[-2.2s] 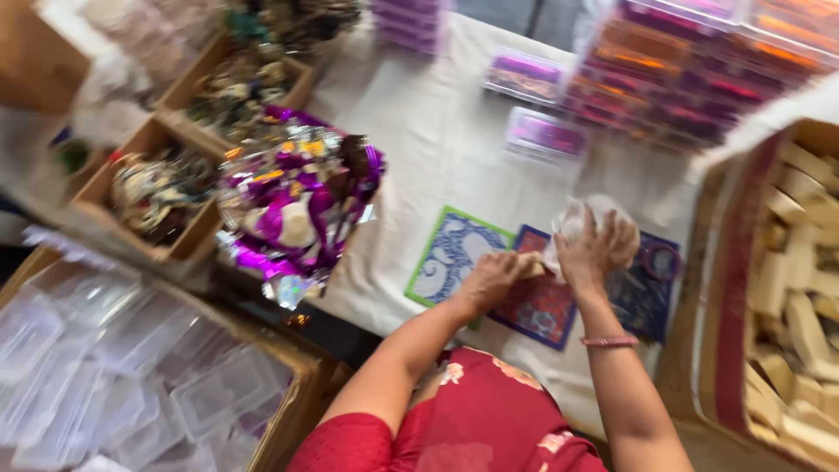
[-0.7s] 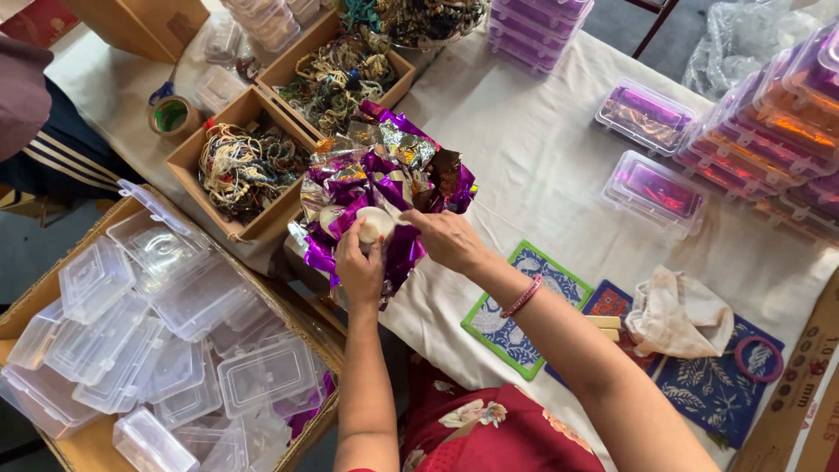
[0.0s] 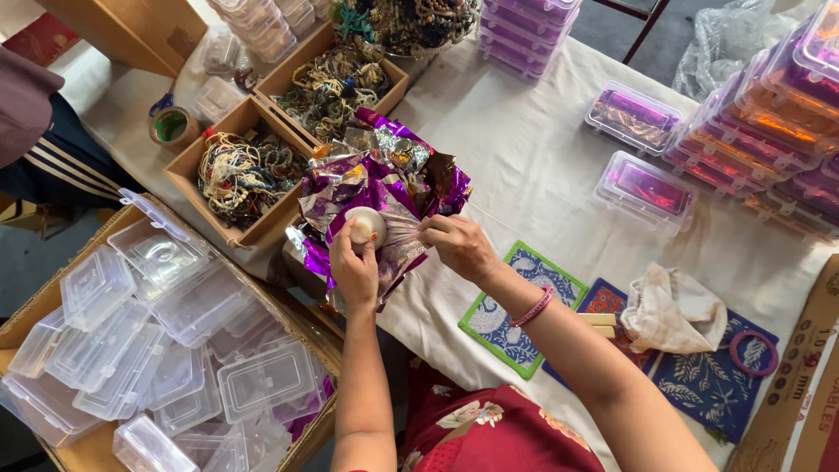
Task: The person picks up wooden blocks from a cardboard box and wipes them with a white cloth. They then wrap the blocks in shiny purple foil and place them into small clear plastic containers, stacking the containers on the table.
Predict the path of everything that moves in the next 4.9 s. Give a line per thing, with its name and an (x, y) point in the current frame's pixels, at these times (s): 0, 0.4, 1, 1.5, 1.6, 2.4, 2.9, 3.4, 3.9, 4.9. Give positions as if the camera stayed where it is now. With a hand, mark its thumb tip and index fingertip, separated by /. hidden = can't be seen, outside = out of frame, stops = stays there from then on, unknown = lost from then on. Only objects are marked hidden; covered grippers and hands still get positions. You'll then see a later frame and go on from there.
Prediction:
purple and silver foil sheet: (402, 236) (402, 236) (483, 260) (562, 270) (561, 256) (559, 256) (559, 256) (590, 271) (592, 283) (591, 282)
small bundle of wooden blocks: (596, 325) (596, 325) (596, 325) (596, 325) (604, 348) (637, 337) (635, 345) (592, 291) (582, 313) (581, 319)
left hand: (372, 238)/(352, 219) (385, 242)/(353, 209) (423, 240)/(407, 218) (577, 301)/(565, 277) (571, 314)/(567, 273) (561, 326)/(574, 294) (564, 328)/(573, 294) (567, 340)/(568, 283) (570, 330)/(562, 288) (563, 331)/(565, 285)
right hand: (430, 236)/(423, 239) (433, 242)/(427, 243) (560, 277)/(549, 271) (599, 347)/(604, 323) (585, 355)/(611, 319) (627, 352)/(641, 329) (629, 362)/(646, 345) (587, 311)/(608, 295) (585, 329)/(595, 319) (579, 335)/(593, 305)

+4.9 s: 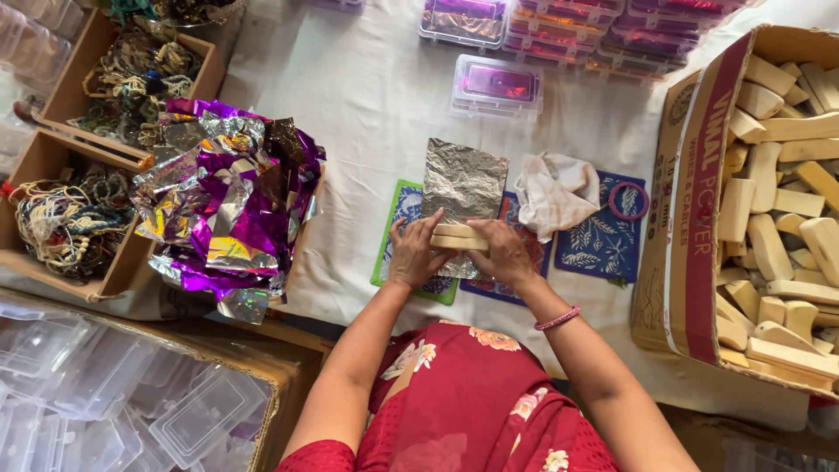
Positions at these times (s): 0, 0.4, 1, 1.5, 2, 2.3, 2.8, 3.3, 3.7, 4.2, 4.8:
small bundle of wooden blocks: (459, 237) (468, 239) (468, 222) hidden hidden hidden hidden hidden hidden hidden hidden
left hand: (455, 254)/(441, 212) (453, 259)/(454, 230) (454, 217)/(450, 213) (454, 197)/(448, 194) (465, 202)/(456, 203) (462, 204)/(455, 202) (456, 198)/(447, 194) (460, 243)/(461, 221) (455, 246)/(459, 211) stops
right hand: (469, 252)/(471, 220) (481, 275)/(479, 253) (493, 222)/(498, 220) (493, 203)/(495, 199) (494, 201)/(495, 200) (465, 218)/(466, 201) (473, 231)/(468, 206) (473, 242)/(467, 211) (477, 225)/(473, 207) (478, 178)/(476, 194) (464, 233)/(467, 208)

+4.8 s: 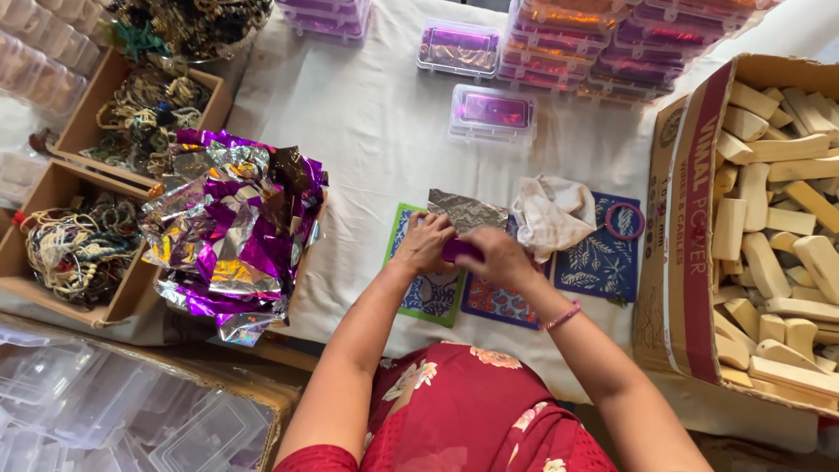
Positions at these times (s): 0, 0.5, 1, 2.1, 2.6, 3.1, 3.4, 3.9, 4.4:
purple and silver foil sheet: (465, 227) (467, 232) (471, 239) (455, 256) (467, 261) (479, 251) (475, 250) (473, 248) (494, 170)
left hand: (452, 269)/(452, 238) (460, 261)/(456, 236) (460, 260)/(456, 238) (442, 252)/(451, 245) (445, 274)/(452, 252) (475, 256)/(475, 245) (473, 257)/(471, 245) (477, 164)/(477, 143) (458, 144)/(469, 130)
right hand: (459, 262)/(462, 238) (469, 260)/(463, 240) (475, 234)/(474, 220) (464, 277)/(466, 256) (479, 278)/(471, 257) (495, 253)/(494, 249) (488, 258)/(479, 242) (493, 267)/(491, 243) (509, 188)/(514, 165)

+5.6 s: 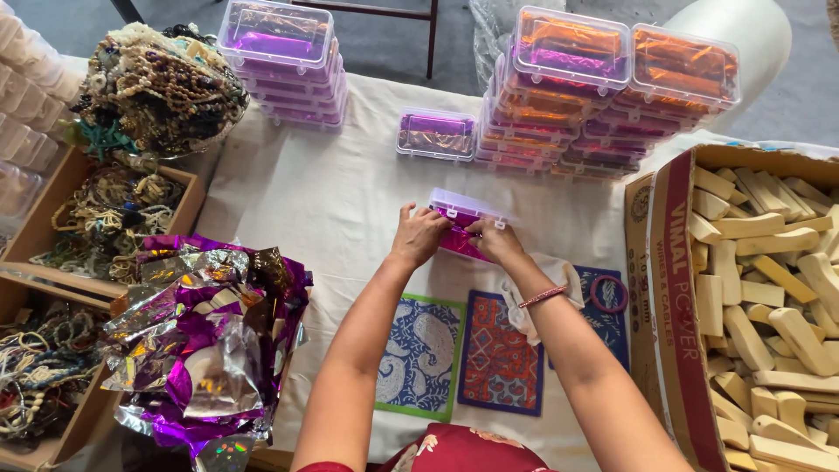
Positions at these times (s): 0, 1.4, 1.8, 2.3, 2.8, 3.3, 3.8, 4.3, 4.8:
white wiping cloth: (548, 299) (548, 299) (548, 299) (548, 299) (548, 299) (548, 299) (548, 299) (533, 288) (462, 300)
purple and silver foil sheet: (460, 240) (439, 220) (415, 141) (426, 127) stops
clear plastic lidded container: (465, 227) (439, 213) (415, 139) (426, 124) stops
pale wooden block: hidden hidden hidden hidden hidden hidden (745, 356) (444, 346) (462, 333)
pale wooden block: hidden hidden hidden hidden hidden hidden outside (489, 441) (489, 441)
left hand: (444, 230)/(448, 227) (410, 224)/(394, 205) (388, 148)/(369, 139) (406, 146)/(373, 144) (407, 275)/(405, 266) (427, 321)/(428, 309) (430, 353)/(430, 338) (454, 330)/(455, 324) (469, 318)/(486, 318)
right hand: (470, 243)/(467, 229) (467, 255)/(470, 240) (447, 277)/(457, 254) (447, 273)/(456, 256) (658, 298)/(667, 291) (663, 330)/(701, 307) (737, 399)/(757, 377) (496, 329)/(515, 299) (469, 332)/(477, 311)

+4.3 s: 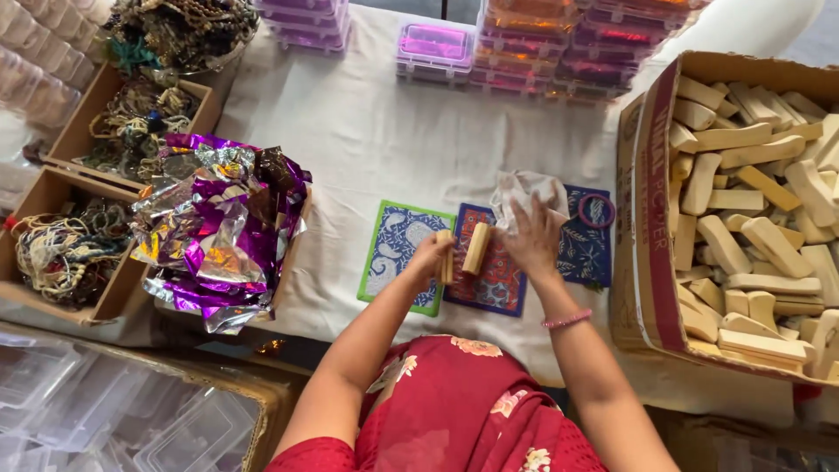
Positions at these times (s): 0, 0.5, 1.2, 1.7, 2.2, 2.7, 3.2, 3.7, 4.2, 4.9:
white wiping cloth: (528, 199) (461, 202) (487, 196) (492, 195) (475, 204) (464, 210) (478, 219) (459, 238) (495, 202) (466, 221)
pale wooden block: (444, 257) (461, 235) (456, 239) (459, 238) (467, 240) (465, 245) (462, 250) (454, 245) (446, 239) hidden
pale wooden block: (477, 248) (477, 248) (477, 248) (477, 248) (477, 248) (474, 247) (471, 247) (447, 224) (474, 239) hidden
left hand: (454, 239)/(456, 238) (467, 218)/(483, 222) (458, 217)/(469, 212) (461, 223)/(466, 217) (470, 240)/(472, 231) (460, 235)/(467, 224) (466, 240)/(466, 228) (437, 219)/(459, 216) (481, 243)/(486, 230) (463, 221)/(484, 218)
right hand: (490, 227)/(509, 198) (464, 216)/(472, 202) (492, 192)/(497, 182) (497, 197)/(495, 194) (485, 204)/(481, 204) (460, 213)/(464, 191) (481, 210)/(486, 203) (449, 267)/(450, 244) (505, 211)/(499, 194) (454, 234)/(456, 216)

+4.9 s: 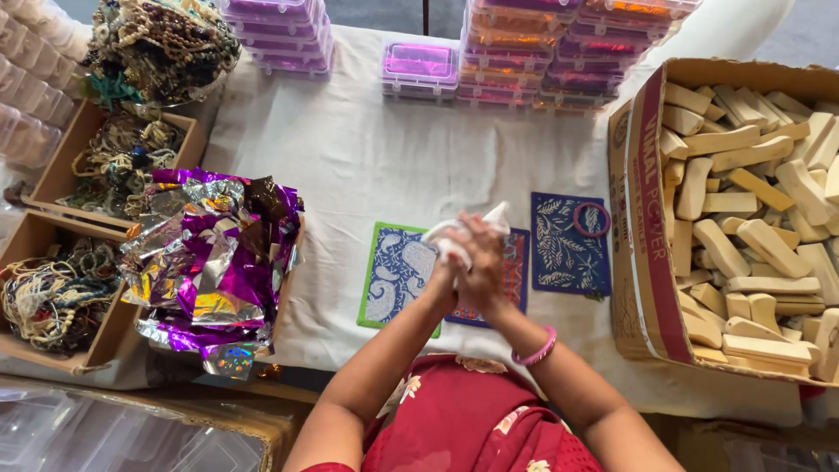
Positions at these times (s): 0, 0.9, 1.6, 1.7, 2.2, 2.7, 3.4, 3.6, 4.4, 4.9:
white wiping cloth: (461, 235) (490, 255) (467, 253) (461, 253) (496, 194) (465, 221) (477, 229) (466, 247) (497, 237) (520, 235)
pale wooden block: hidden (450, 247) (445, 250) (441, 235) (464, 261) (459, 266) (464, 254) (440, 232) (471, 261) (485, 261)
pale wooden block: hidden (456, 247) (454, 246) (451, 231) (472, 262) (466, 268) (471, 254) (448, 232) (474, 255) (484, 252)
left hand: (458, 234)/(479, 229) (454, 261)/(444, 232) (442, 236)/(450, 225) (444, 234)/(442, 216) (463, 243)/(476, 231) (461, 241)/(475, 238) (464, 237)/(472, 226) (438, 228)/(427, 209) (465, 278)/(462, 250) (468, 279)/(463, 250)
right hand: (450, 250)/(451, 231) (498, 243)/(494, 236) (461, 263)/(464, 243) (463, 271)/(459, 250) (491, 202)/(488, 189) (466, 221)/(462, 207) (485, 214)/(473, 217) (453, 259)/(452, 243) (484, 247)/(497, 229) (509, 250)/(518, 226)

